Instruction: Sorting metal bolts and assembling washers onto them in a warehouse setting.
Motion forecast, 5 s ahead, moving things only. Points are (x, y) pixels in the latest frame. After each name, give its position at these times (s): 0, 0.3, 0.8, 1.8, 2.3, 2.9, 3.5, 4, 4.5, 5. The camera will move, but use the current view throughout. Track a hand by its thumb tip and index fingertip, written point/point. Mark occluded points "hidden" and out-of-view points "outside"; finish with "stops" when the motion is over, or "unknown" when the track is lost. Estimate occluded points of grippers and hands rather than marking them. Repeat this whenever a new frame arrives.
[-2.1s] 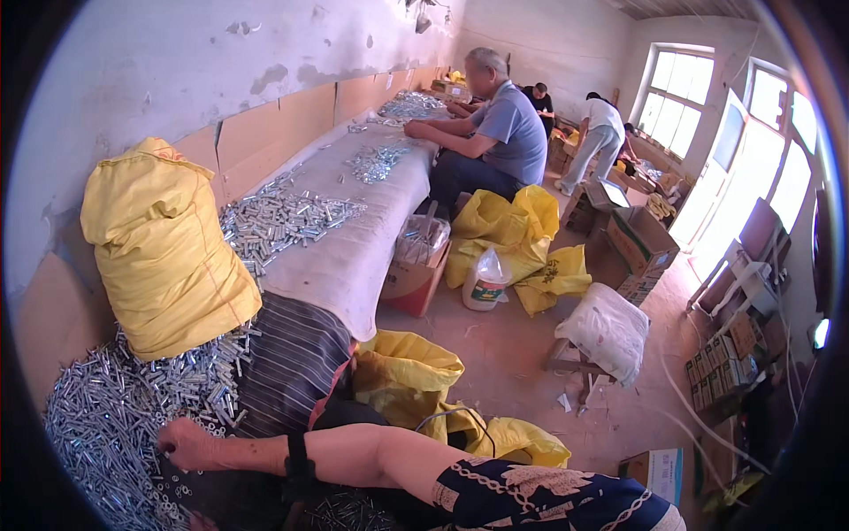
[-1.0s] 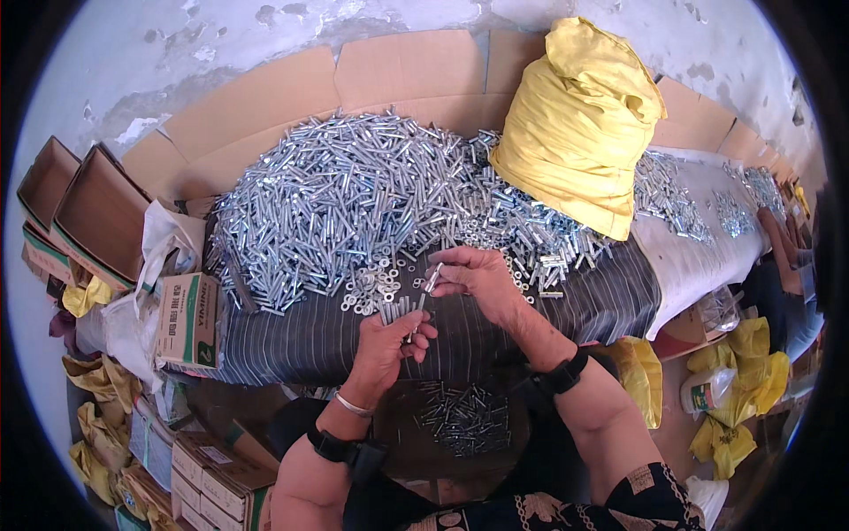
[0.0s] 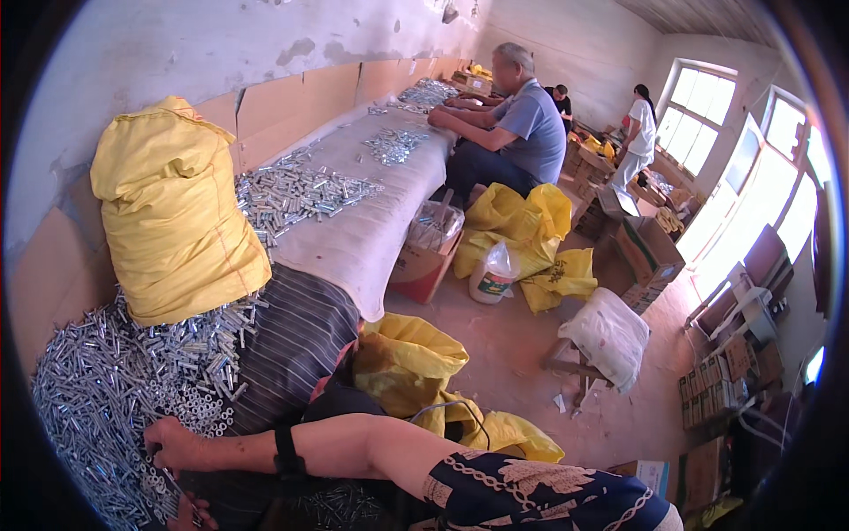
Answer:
bunch of metal bolts: hidden hidden hidden hidden (171, 516) (177, 512) (178, 491) (175, 482) (170, 505) (179, 510)
metal bolt sleeve: hidden hidden hidden hidden (171, 497) (178, 495) (177, 475) (176, 471) (171, 488) (189, 513)
left hand: (186, 501)/(190, 495) (187, 503)/(196, 498) (162, 507)/(169, 501) (178, 505)/(187, 502) (174, 505)/(182, 503) (179, 501)/(188, 500) (174, 483)/(185, 483) (177, 473)/(185, 475) (175, 495)/(182, 494) (173, 506)/(183, 501)
right hand: (158, 458)/(152, 452) (171, 474)/(166, 464) (159, 475)/(158, 468) (170, 433)/(169, 431) (186, 466)/(180, 462) (179, 449)/(178, 445) (165, 455)/(169, 454) (172, 460)/(169, 459) (179, 420)/(177, 420) (186, 453)/(183, 448)

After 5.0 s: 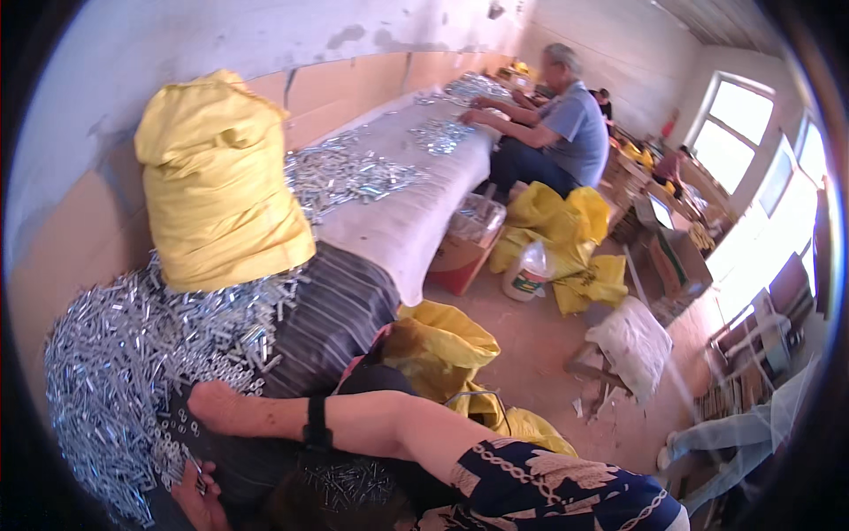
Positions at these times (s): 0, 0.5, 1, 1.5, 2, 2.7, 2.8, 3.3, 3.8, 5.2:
metal bolt sleeve: (200, 475) hidden hidden hidden hidden hidden hidden (199, 446) (204, 448) hidden
left hand: (185, 467)/(195, 462) (182, 467)/(193, 462) (188, 457)/(198, 456) (193, 472)/(199, 466) (185, 467)/(192, 464) (188, 461)/(196, 459) (184, 464)/(190, 462) (200, 452)/(202, 451) (204, 457)/(211, 457) (198, 464)/(206, 456)
right hand: (208, 414)/(206, 409) (185, 419)/(185, 413) (175, 430)/(174, 420) (181, 445)/(182, 437) (178, 440)/(180, 435) (188, 440)/(184, 430) (183, 445)/(182, 435) (192, 430)/(190, 427) (168, 403)/(179, 416) (225, 340)/(213, 324)

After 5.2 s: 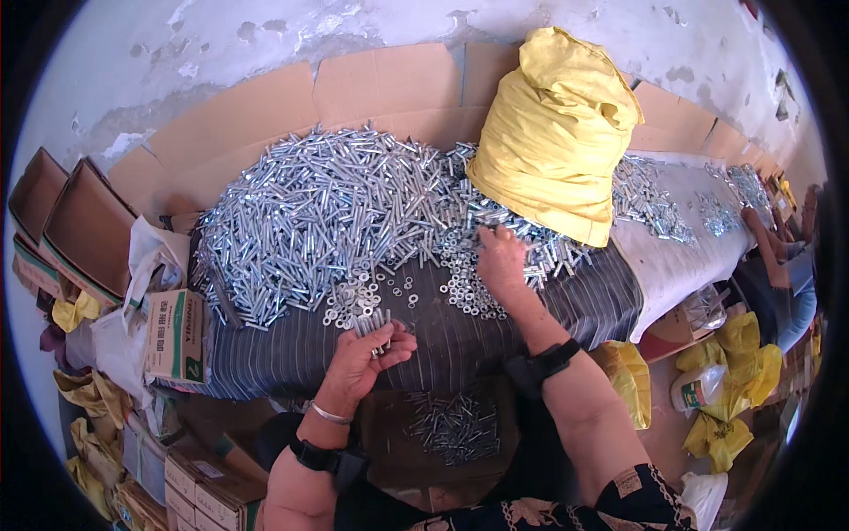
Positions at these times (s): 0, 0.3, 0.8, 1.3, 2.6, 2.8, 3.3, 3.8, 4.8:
metal bolt sleeve: hidden hidden (438, 268) (406, 293) (396, 321) (382, 314) (384, 316) (397, 320) (390, 318)
right hand: (482, 256)/(481, 236) (463, 284)/(456, 272) (442, 260)/(438, 248) (415, 286)/(407, 273) (396, 307)/(396, 318) (425, 281)/(425, 277) (414, 297)/(421, 293) (419, 299)/(423, 294) (446, 292)/(449, 290)

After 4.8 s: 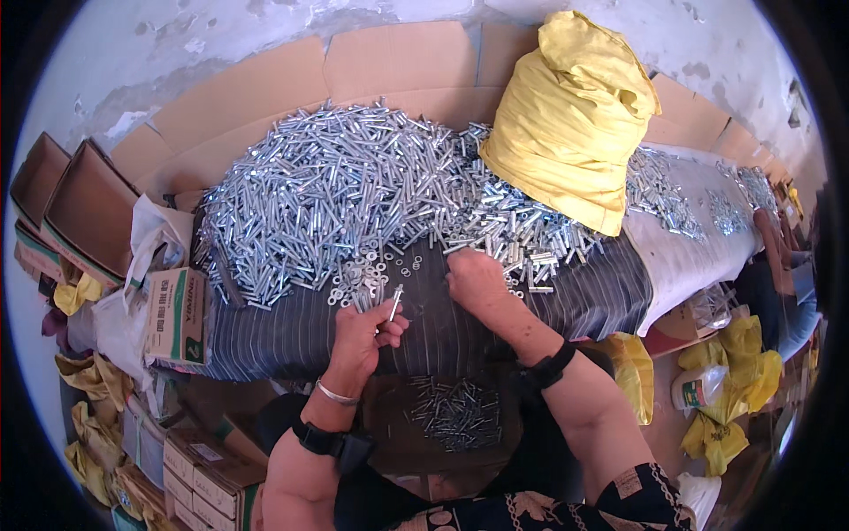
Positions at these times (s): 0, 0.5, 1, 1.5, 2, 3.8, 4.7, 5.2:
bunch of metal bolts: (370, 300) (382, 300) (386, 297) (394, 298) (386, 295) (406, 327) (386, 312) (347, 304)
metal bolt sleeve: hidden hidden hidden hidden hidden hidden (409, 292) (371, 301)
left hand: (392, 303)/(395, 310) (402, 302)/(408, 308) (402, 300)/(411, 307) (400, 299)/(398, 305) (404, 299)/(406, 306) (426, 339)/(422, 346) (407, 319)/(410, 324) (368, 301)/(379, 307)
right hand: (453, 274)/(456, 272) (415, 278)/(418, 282) (420, 287)/(414, 283) (417, 282)/(414, 284) (419, 282)/(408, 279) (457, 254)/(452, 251) (415, 280)/(409, 274) (399, 278)/(386, 267)

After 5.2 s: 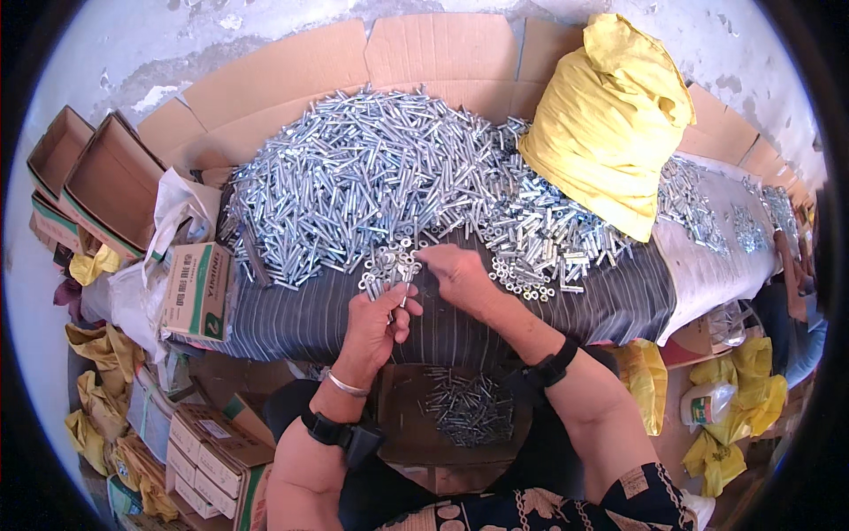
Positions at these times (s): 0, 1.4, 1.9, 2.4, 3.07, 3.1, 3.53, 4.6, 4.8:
bunch of metal bolts: (381, 288) (391, 287) (399, 288) (392, 284) (411, 292) (411, 290) (407, 288) (416, 288) (404, 287)
metal bolt sleeve: (405, 287) (417, 283) (429, 283) (418, 284) (438, 290) (439, 289) (436, 288) (426, 280) (425, 279)
left hand: (402, 286)/(412, 294) (412, 287)/(419, 294) (421, 289)/(427, 297) (413, 286)/(421, 294) (433, 294)/(437, 304) (432, 293)/(437, 302) (429, 293)/(434, 300) (420, 284)/(413, 287) (421, 288)/(422, 297)
right hand: (434, 266)/(422, 253) (442, 260)/(446, 256) (439, 270)/(438, 271) (480, 254)/(472, 245) (464, 268)/(471, 269) (458, 269)/(464, 274) (448, 277)/(448, 277) (440, 269)/(441, 275) (443, 269)/(438, 270)

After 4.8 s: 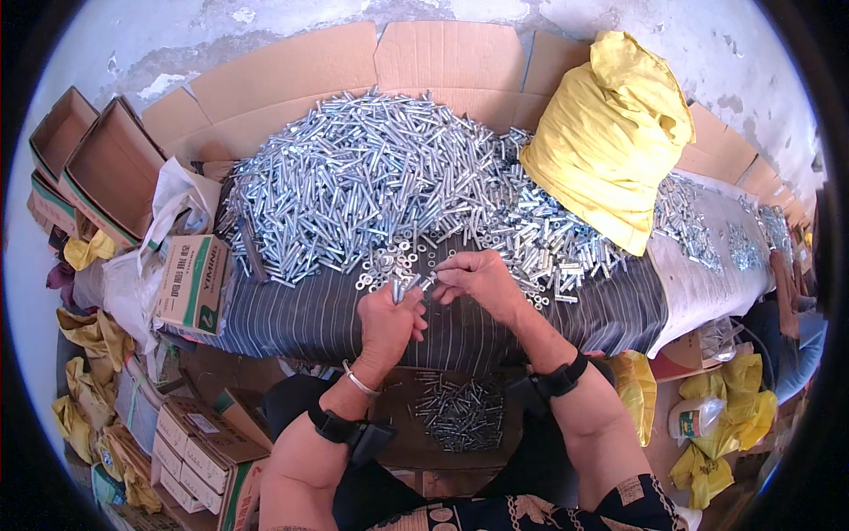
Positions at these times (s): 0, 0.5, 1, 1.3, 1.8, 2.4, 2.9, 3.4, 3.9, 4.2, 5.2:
bunch of metal bolts: (401, 289) (410, 291) (379, 290) (430, 322) (405, 296) (393, 296) (368, 287) (374, 290) (389, 292) stops
metal bolt sleeve: hidden hidden hidden hidden (450, 265) (421, 294) (393, 290) (399, 294) (418, 287) stops
left hand: (418, 292)/(419, 301) (412, 284)/(410, 288) (401, 290)/(408, 302) (445, 329)/(441, 341) (429, 295)/(435, 306) (419, 296)/(425, 302) (391, 281)/(402, 289) (397, 285)/(406, 294) (411, 290)/(419, 301) stops
right hand: (441, 274)/(435, 274) (445, 253)/(445, 273) (430, 293)/(423, 279) (493, 255)/(490, 254) (462, 269)/(454, 259) (426, 284)/(423, 289) (423, 281)/(408, 264) (447, 277)/(443, 268) (450, 271)/(453, 266) (447, 275)/(452, 271) (484, 249)/(478, 238)

